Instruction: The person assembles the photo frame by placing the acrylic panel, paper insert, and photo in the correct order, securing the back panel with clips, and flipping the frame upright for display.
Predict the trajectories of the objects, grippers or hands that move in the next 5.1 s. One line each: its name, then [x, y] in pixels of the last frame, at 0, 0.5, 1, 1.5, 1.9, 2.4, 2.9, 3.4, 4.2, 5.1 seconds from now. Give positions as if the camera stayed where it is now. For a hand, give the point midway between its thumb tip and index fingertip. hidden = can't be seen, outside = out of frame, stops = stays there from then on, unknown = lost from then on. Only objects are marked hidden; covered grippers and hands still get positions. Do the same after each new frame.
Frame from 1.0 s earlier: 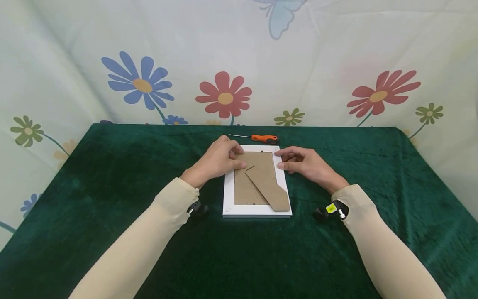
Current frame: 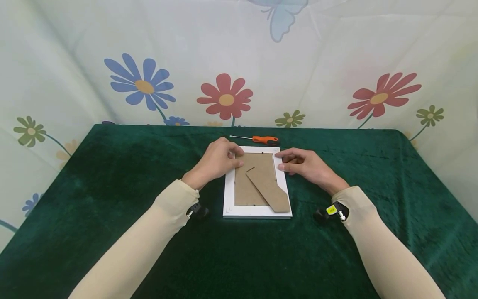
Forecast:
orange-handled screwdriver: [255, 139] [255, 139] [255, 139] [255, 139] [255, 139] [255, 139] [255, 139] [255, 139] [254, 139] [269, 133]
right hand: [272, 160] [272, 160] [272, 160] [272, 161] [272, 161] [272, 160] [274, 145] [267, 135] [258, 140] [271, 138]

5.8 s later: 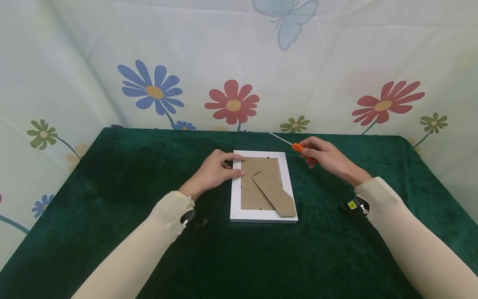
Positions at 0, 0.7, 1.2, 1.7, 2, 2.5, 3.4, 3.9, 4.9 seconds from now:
orange-handled screwdriver: [294, 146] [312, 162] [317, 175] [317, 179] stops
right hand: [294, 148] [306, 163] [313, 175] [311, 177] [309, 179] stops

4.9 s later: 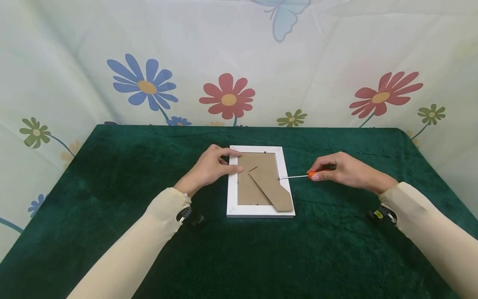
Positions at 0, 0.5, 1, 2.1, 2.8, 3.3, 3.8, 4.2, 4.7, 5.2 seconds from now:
orange-handled screwdriver: [311, 175] [310, 173] [310, 173] [310, 171] [309, 170] [308, 169] [307, 167] [307, 166] [309, 169] [308, 170]

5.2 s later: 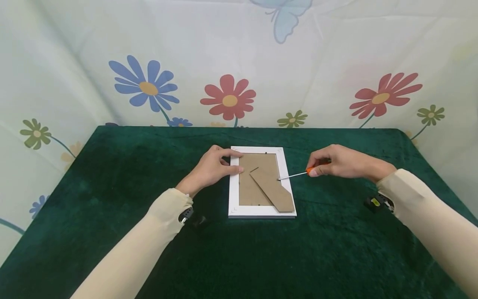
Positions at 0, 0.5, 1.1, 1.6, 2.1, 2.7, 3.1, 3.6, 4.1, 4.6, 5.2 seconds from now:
orange-handled screwdriver: [309, 171] [309, 170] [308, 170] [308, 168] [295, 153] stops
right hand: [302, 174] [302, 173] [302, 173] [302, 171] [289, 153] [285, 155] [289, 155] [289, 156] stops

